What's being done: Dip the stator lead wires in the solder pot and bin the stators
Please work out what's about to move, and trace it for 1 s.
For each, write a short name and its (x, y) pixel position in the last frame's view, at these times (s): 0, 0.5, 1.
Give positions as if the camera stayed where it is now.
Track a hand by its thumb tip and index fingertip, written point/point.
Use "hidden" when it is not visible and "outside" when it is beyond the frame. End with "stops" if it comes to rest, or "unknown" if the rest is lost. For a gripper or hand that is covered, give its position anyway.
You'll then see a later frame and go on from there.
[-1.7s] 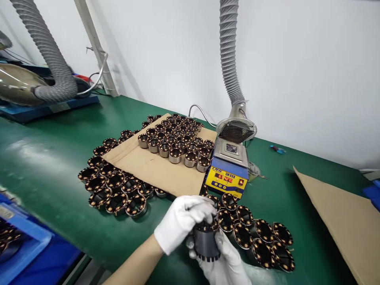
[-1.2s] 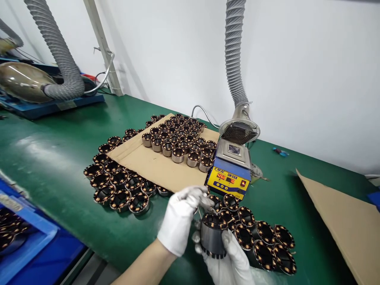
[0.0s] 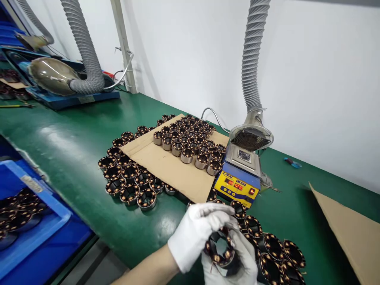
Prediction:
left hand: (230, 216)/(231, 209) (227, 226)/(227, 219) (223, 214)/(225, 209)
right hand: (205, 244)/(229, 233) (211, 242)/(234, 241) (206, 250)/(229, 242)

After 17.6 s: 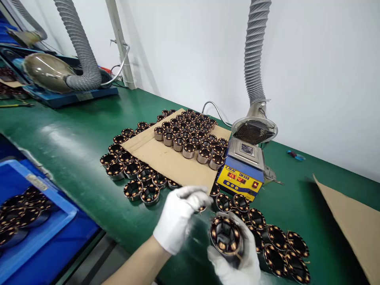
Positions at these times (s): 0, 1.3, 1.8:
black stator with copper windings: (227, 237) (233, 247) (232, 248)
left hand: (211, 202)/(211, 192) (215, 193)/(209, 184) (211, 199)/(210, 187)
right hand: (208, 241)/(225, 216) (216, 243)/(238, 232) (208, 237)/(239, 226)

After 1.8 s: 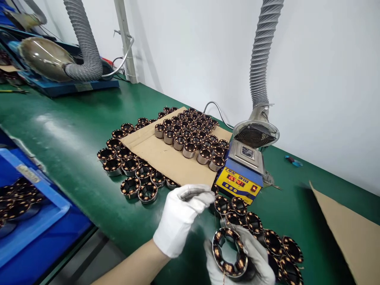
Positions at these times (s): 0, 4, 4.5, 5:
black stator with copper windings: (230, 253) (281, 143) (300, 180) (291, 215)
right hand: (206, 239)/(239, 231) (282, 130)/(282, 134) (271, 181)/(294, 162) (267, 209)/(308, 202)

